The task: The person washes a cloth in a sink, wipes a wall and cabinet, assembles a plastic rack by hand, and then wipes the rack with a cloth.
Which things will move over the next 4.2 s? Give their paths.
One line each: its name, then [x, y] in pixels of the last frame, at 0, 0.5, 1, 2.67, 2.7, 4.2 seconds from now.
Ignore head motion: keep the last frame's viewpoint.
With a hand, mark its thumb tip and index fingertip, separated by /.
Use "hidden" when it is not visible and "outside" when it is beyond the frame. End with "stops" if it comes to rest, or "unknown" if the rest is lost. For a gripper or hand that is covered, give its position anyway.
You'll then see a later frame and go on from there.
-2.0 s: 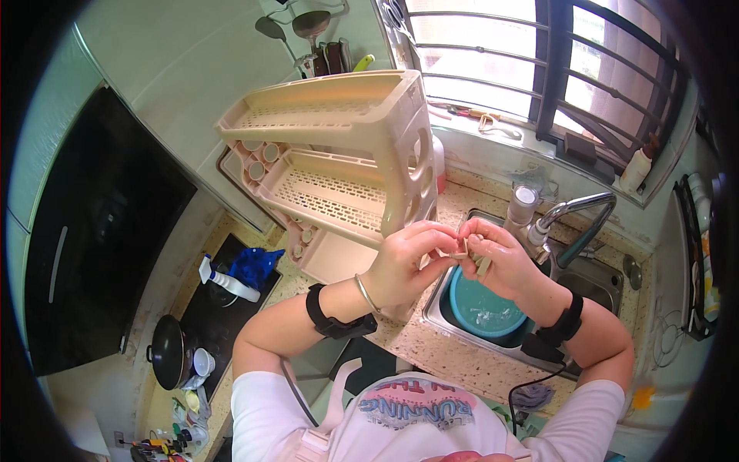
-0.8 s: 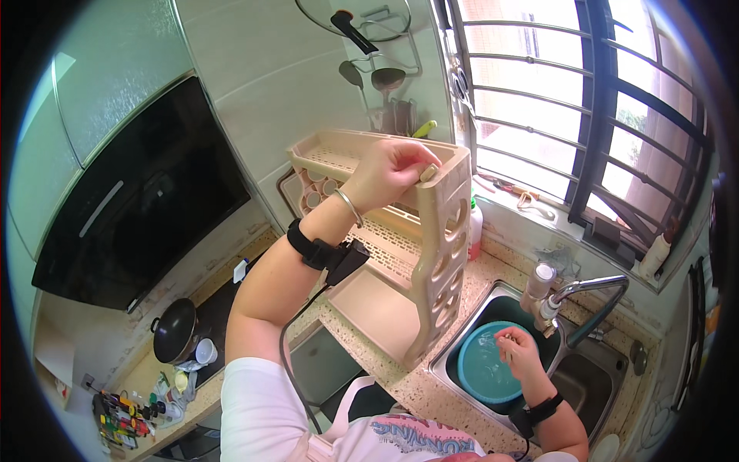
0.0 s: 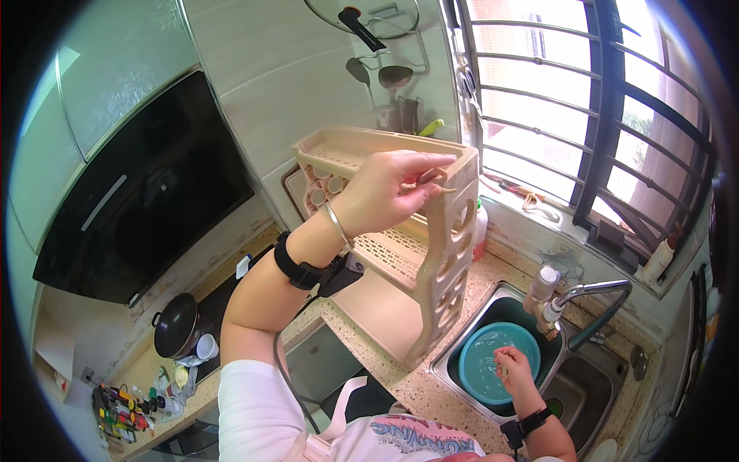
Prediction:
small beige plastic clip: [436, 177] [437, 166] [439, 175] [474, 153] [474, 153] hidden
handful of small beige plastic clips: hidden hidden hidden [503, 154] [502, 155] [515, 162]
left hand: [434, 186]/[451, 160] [436, 177]/[440, 158] [445, 188]/[445, 161] [463, 160]/[468, 143] [467, 166]/[470, 147] [457, 176]/[457, 168]
right hand: [499, 351]/[497, 351] [493, 361]/[492, 361] [483, 367]/[482, 365] [481, 152]/[488, 156] [481, 155]/[488, 158] [500, 172]/[495, 150]

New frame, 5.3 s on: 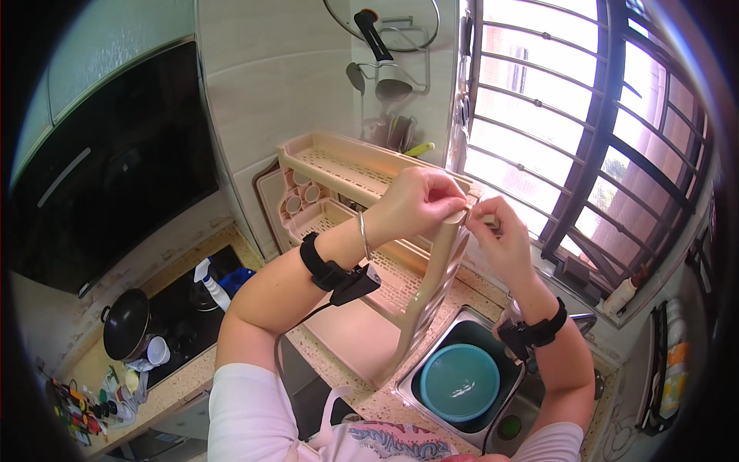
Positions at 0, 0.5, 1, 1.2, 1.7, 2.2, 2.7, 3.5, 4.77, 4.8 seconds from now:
beige three-tier plastic rack: [381, 260] [372, 256] [375, 250] [368, 246] [369, 256] [379, 258] [382, 261] [387, 255] stops
handful of small beige plastic clips: [488, 219] hidden hidden hidden hidden hidden [458, 295] [448, 272] hidden hidden
left hand: [460, 203]/[460, 201] [389, 233]/[390, 197] [457, 223]/[439, 208] [459, 231]/[456, 183] [312, 191]/[297, 158] [318, 196]/[301, 168] [289, 193]/[268, 171] [427, 276]/[435, 266] [483, 195]/[506, 176] [483, 197]/[506, 179]
right hand: [470, 222]/[477, 212] [482, 294]/[484, 293] [473, 321]/[478, 314] [474, 317]/[479, 312] [493, 333]/[499, 321] [514, 318]/[518, 306] [453, 282]/[460, 272] [457, 272]/[453, 261] [511, 185]/[507, 180] [511, 188]/[507, 183]

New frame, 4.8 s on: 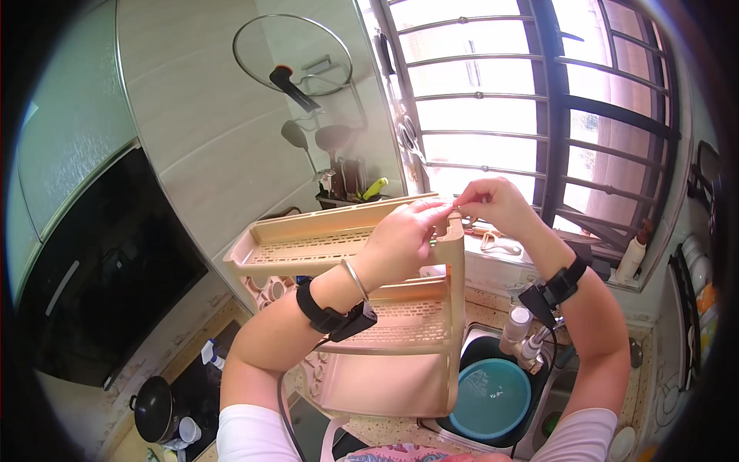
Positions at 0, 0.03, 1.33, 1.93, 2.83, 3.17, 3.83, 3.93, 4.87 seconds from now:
blue cloth: [229, 337] [229, 337] [229, 337] [229, 337] [263, 351] [225, 368] [292, 307] [345, 302] [359, 310]
left hand: [431, 227]/[450, 197] [432, 228]/[452, 200] [438, 222]/[444, 210] [459, 294]/[449, 253] [279, 348]/[276, 350] [270, 424]/[284, 411] [286, 286]/[280, 275] [282, 290]/[280, 277] [292, 296]/[291, 276]
right hand: [463, 202]/[457, 198] [465, 205]/[458, 201] [466, 219]/[460, 209] [528, 245]/[538, 209] [350, 408]/[360, 381] [289, 381]/[297, 358] [327, 336]/[325, 322] [391, 325]/[394, 306] [430, 303]/[441, 291]

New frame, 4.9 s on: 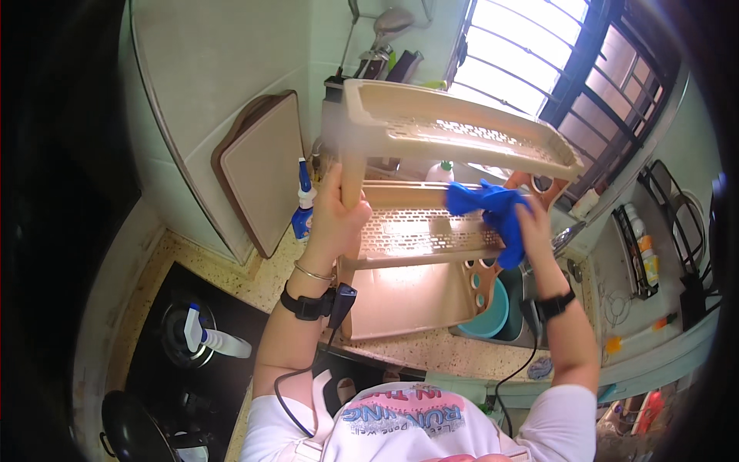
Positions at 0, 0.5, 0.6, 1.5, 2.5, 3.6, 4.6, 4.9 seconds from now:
blue cloth: [494, 214] [474, 155] [389, 146] [487, 115] [516, 215] [562, 208] [567, 177] [522, 241]
left hand: [363, 202]/[365, 174] [368, 205]/[369, 177] [359, 200]/[357, 170] [365, 206]/[361, 180] [352, 203]/[350, 176] [346, 209]/[345, 182] [350, 203]/[345, 191] [348, 202]/[344, 188]
right hand: [522, 209]/[521, 200] [466, 175]/[477, 136] [394, 166]/[403, 126] [470, 124]/[465, 103] [518, 201]/[504, 188] [545, 194]/[541, 170] [554, 173]/[554, 164] [520, 228]/[518, 218]

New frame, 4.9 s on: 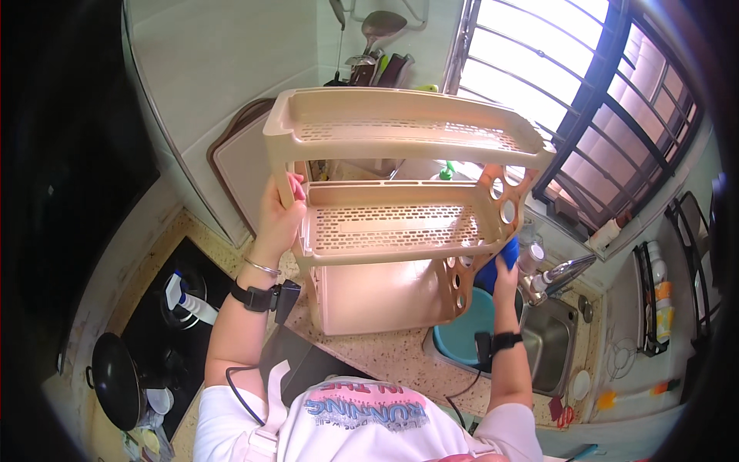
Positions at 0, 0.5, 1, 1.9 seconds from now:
beige three-tier plastic rack: [398, 210] [391, 206] [399, 208] [420, 215]
blue cloth: [497, 263] [439, 213] [402, 221] [275, 167]
left hand: [300, 201]/[295, 188] [314, 204]/[309, 164] [321, 200]/[314, 181] [283, 190]/[264, 135]
right hand: [509, 250]/[511, 239] [412, 222]/[421, 206] [392, 243]/[398, 230] [388, 233]/[380, 212]

